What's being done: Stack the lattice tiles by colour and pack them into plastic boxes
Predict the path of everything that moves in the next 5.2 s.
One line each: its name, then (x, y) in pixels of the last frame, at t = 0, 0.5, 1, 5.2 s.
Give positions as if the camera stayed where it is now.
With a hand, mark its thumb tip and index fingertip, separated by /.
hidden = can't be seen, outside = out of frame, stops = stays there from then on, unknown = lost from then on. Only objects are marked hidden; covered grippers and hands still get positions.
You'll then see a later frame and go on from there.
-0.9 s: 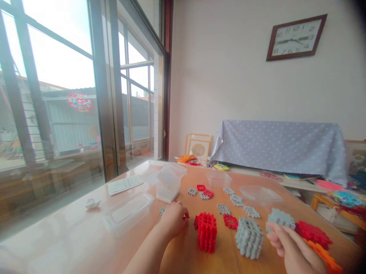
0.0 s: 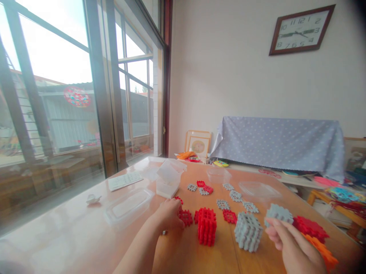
left hand: (182, 227)/(180, 215) (178, 225)/(187, 210) (178, 226)/(184, 215) (194, 227)/(200, 222)
right hand: (276, 223)/(268, 221) (277, 223)/(268, 222) (275, 222)/(267, 222) (237, 212)/(222, 210)

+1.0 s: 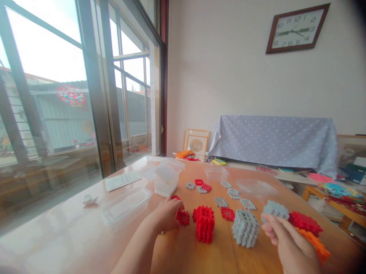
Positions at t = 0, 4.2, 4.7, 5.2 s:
left hand: (176, 225)/(183, 213) (193, 225)/(198, 221) (189, 221)/(190, 208) unknown
right hand: (272, 219)/(264, 218) (235, 210)/(220, 208) stops

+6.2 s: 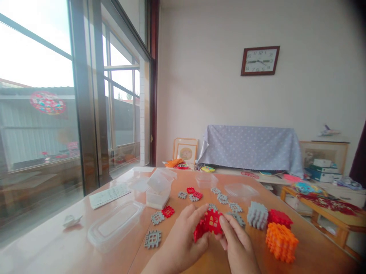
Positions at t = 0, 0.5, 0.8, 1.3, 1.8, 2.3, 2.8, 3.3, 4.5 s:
red lattice tile: (213, 221) (200, 209) (201, 211) hidden hidden hidden hidden hidden hidden
red lattice tile: (168, 212) (168, 212) (168, 212) (168, 212) (175, 217) (176, 212) (175, 219) (176, 220) (204, 213)
left hand: (203, 236)/(208, 208) (197, 217)/(196, 203) (199, 221)/(197, 208) (164, 205)/(168, 203) (173, 219)/(174, 218) (173, 215)/(173, 220) (172, 219)/(174, 213) (173, 226)/(174, 215) (204, 212)/(199, 205)
right hand: (222, 220)/(217, 217) (230, 214)/(221, 210) (229, 214)/(220, 211) (227, 216)/(218, 214) (226, 216)/(217, 217) (224, 217)/(216, 218) (223, 217)/(217, 218) (224, 218)/(218, 218) (223, 218)/(215, 212)

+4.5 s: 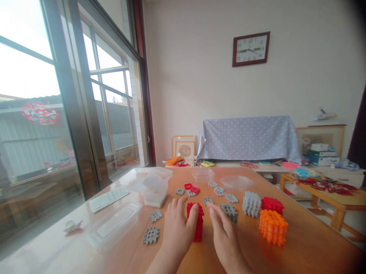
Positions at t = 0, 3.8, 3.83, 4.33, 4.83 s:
tall stack of red lattice tiles: (197, 225) (175, 205) stops
right hand: (212, 210)/(207, 205) (181, 196)/(174, 198) (181, 196)/(174, 198) unknown

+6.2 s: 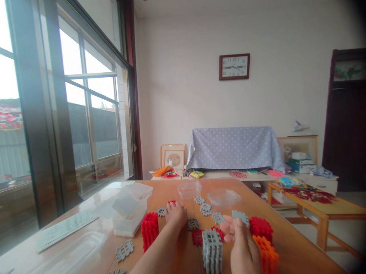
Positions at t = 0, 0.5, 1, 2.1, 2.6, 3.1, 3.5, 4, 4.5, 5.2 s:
red lattice tile: (172, 203) (187, 222) (185, 217) (195, 237) (202, 248) (167, 225) (148, 215) (149, 218) hidden hidden
left hand: (184, 208)/(180, 206) (184, 227)/(183, 222) (186, 227)/(181, 213) (194, 258)/(185, 234) (192, 268)/(193, 236) (156, 243)/(160, 224) (137, 229)/(141, 215) (138, 229)/(142, 214) (175, 229)/(180, 221) (183, 225)/(178, 221)
right hand: (239, 220)/(225, 221) (235, 222)/(223, 220) (229, 224)/(221, 221) (209, 243)/(206, 232) (209, 239)/(205, 235) (212, 236)/(208, 226) (216, 234)/(213, 225) (217, 232)/(215, 224) (222, 228)/(219, 225) (219, 229)/(216, 228)

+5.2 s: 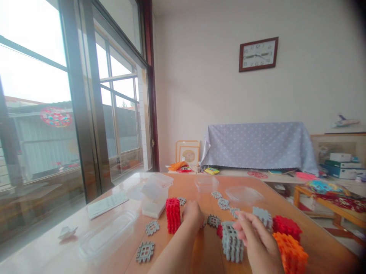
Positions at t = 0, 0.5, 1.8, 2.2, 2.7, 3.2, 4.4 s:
red lattice tile: hidden (203, 198) (205, 235) (172, 200) (170, 203) hidden hidden
left hand: (201, 213)/(197, 209) (205, 201)/(201, 199) (199, 250)/(202, 227) (169, 208)/(168, 198) (169, 209)/(167, 200) unknown
right hand: (241, 218)/(237, 217) (243, 218)/(239, 216) (213, 246)/(210, 225) (227, 237)/(224, 218) (230, 235)/(227, 218) (236, 228)/(233, 216) (260, 214)/(251, 208)

